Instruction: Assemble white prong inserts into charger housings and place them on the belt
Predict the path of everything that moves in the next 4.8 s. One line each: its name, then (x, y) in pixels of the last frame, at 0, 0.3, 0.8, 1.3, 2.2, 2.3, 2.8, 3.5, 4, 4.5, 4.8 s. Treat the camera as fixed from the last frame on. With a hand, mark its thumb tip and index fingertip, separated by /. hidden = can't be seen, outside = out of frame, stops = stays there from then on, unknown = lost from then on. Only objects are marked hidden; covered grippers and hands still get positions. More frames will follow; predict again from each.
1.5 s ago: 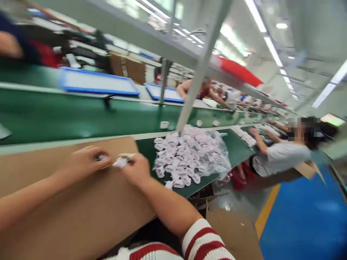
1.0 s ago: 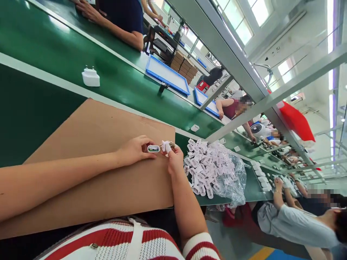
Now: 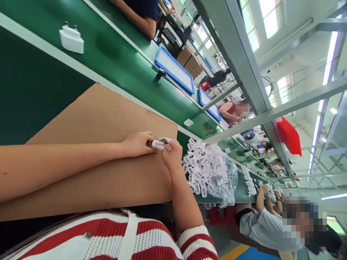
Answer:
white charger housing: (157, 144) (167, 125) (141, 100) (93, 53) stops
white charger housing: (188, 123) (188, 123) (188, 123) (174, 115) (156, 148) (157, 149) (156, 148) (155, 148) (153, 148) (151, 151) (159, 130)
white prong insert: (162, 144) (167, 121) (142, 96) (94, 48) stops
white prong insert: hidden hidden (190, 141) (161, 160) (162, 148) (160, 147) (153, 145) (155, 144) (160, 148) (158, 149) (164, 128)
left hand: (158, 150)/(151, 151) (161, 129)/(157, 126) (176, 99)/(161, 94) (179, 119)/(177, 116) (154, 153)/(153, 148) (154, 153)/(152, 150) (153, 152)/(149, 151) (154, 151)/(148, 152) (156, 153)/(154, 151) (154, 154)/(154, 150) (161, 135)/(157, 131)
right hand: (160, 147)/(156, 141) (185, 140)/(186, 134) (186, 141)/(185, 135) (161, 161)/(162, 146) (163, 149)/(165, 145) (161, 150)/(163, 144) (162, 150)/(156, 151) (161, 151)/(155, 149) (158, 150)/(154, 147) (153, 148)/(157, 140) (184, 145)/(189, 140)

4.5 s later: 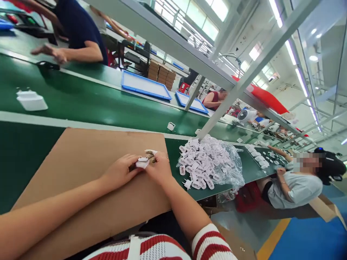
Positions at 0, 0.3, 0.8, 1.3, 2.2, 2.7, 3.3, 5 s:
white charger housing: (142, 164) (144, 142) (132, 111) (113, 111) (113, 111) (113, 111) (113, 111) hidden
white charger housing: (171, 126) (171, 126) (171, 126) (164, 120) (136, 158) (129, 158) (129, 160) (129, 128)
white prong insert: (143, 160) (144, 139) (132, 108) (113, 106) (113, 106) (113, 106) (113, 106) hidden
white prong insert: hidden hidden hidden (167, 150) (156, 153) (149, 155) (145, 156) (128, 124)
left hand: (145, 166)/(146, 162) (148, 146)/(144, 144) (136, 116)/(128, 108) (166, 126)/(160, 119) (145, 163)/(141, 158) (142, 162)/(143, 158) (142, 164)/(144, 161) (131, 129)/(126, 125)
right hand: (143, 161)/(145, 152) (176, 148)/(180, 141) (176, 154)/(172, 149) (169, 152)/(163, 147) (151, 152)/(154, 149) (144, 155)/(148, 150) (144, 156)/(144, 151) (177, 174)/(180, 168)

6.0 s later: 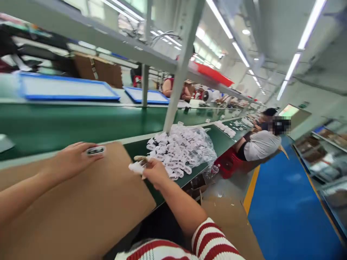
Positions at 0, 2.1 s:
white charger housing: (95, 151) (79, 187)
white prong insert: (136, 168) (112, 173)
left hand: (103, 152)/(97, 150) (91, 187)/(92, 182)
right hand: (129, 168)/(133, 165) (107, 175)/(101, 169)

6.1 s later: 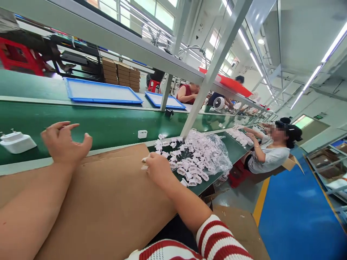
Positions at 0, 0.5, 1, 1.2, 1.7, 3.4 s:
white charger housing: (143, 134) (143, 134) (139, 135) (127, 148) (110, 183) (95, 195)
white prong insert: (145, 160) (126, 192) (122, 186) (137, 166) (123, 176) (106, 185)
right hand: (146, 167)/(141, 167) (124, 184)/(125, 192) (123, 180)/(120, 184) (135, 169)/(130, 165) (124, 169)/(125, 172) (128, 178)/(117, 177)

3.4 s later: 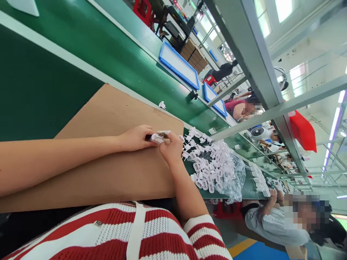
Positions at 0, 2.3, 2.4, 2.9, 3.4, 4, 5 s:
white charger housing: (156, 139) hidden hidden (102, 52) stops
white charger housing: (213, 131) (205, 125) (196, 120) (160, 139) (155, 138) (156, 138) (150, 87)
white prong insert: (160, 136) hidden hidden (102, 44) stops
white prong insert: hidden hidden (170, 137) (171, 137) (160, 138) (159, 136) (151, 82)
left hand: (159, 142)/(151, 142) (200, 125)/(195, 120) (191, 120)/(188, 115) (161, 144)/(159, 136) (159, 143)/(153, 143) (160, 143)/(156, 141) (160, 130)/(159, 112)

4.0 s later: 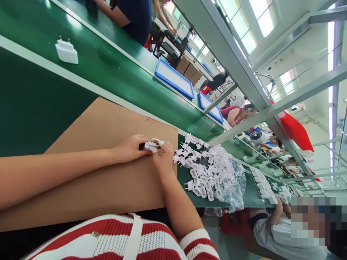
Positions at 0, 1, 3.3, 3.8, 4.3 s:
white charger housing: (150, 147) (145, 101) hidden hidden hidden
white prong insert: (153, 145) (147, 96) hidden hidden hidden
white prong insert: hidden (167, 154) hidden hidden (155, 155)
left hand: (154, 152)/(152, 150) (156, 139)/(154, 123) unknown
right hand: (155, 150)/(153, 142) (171, 155)/(169, 152) unknown

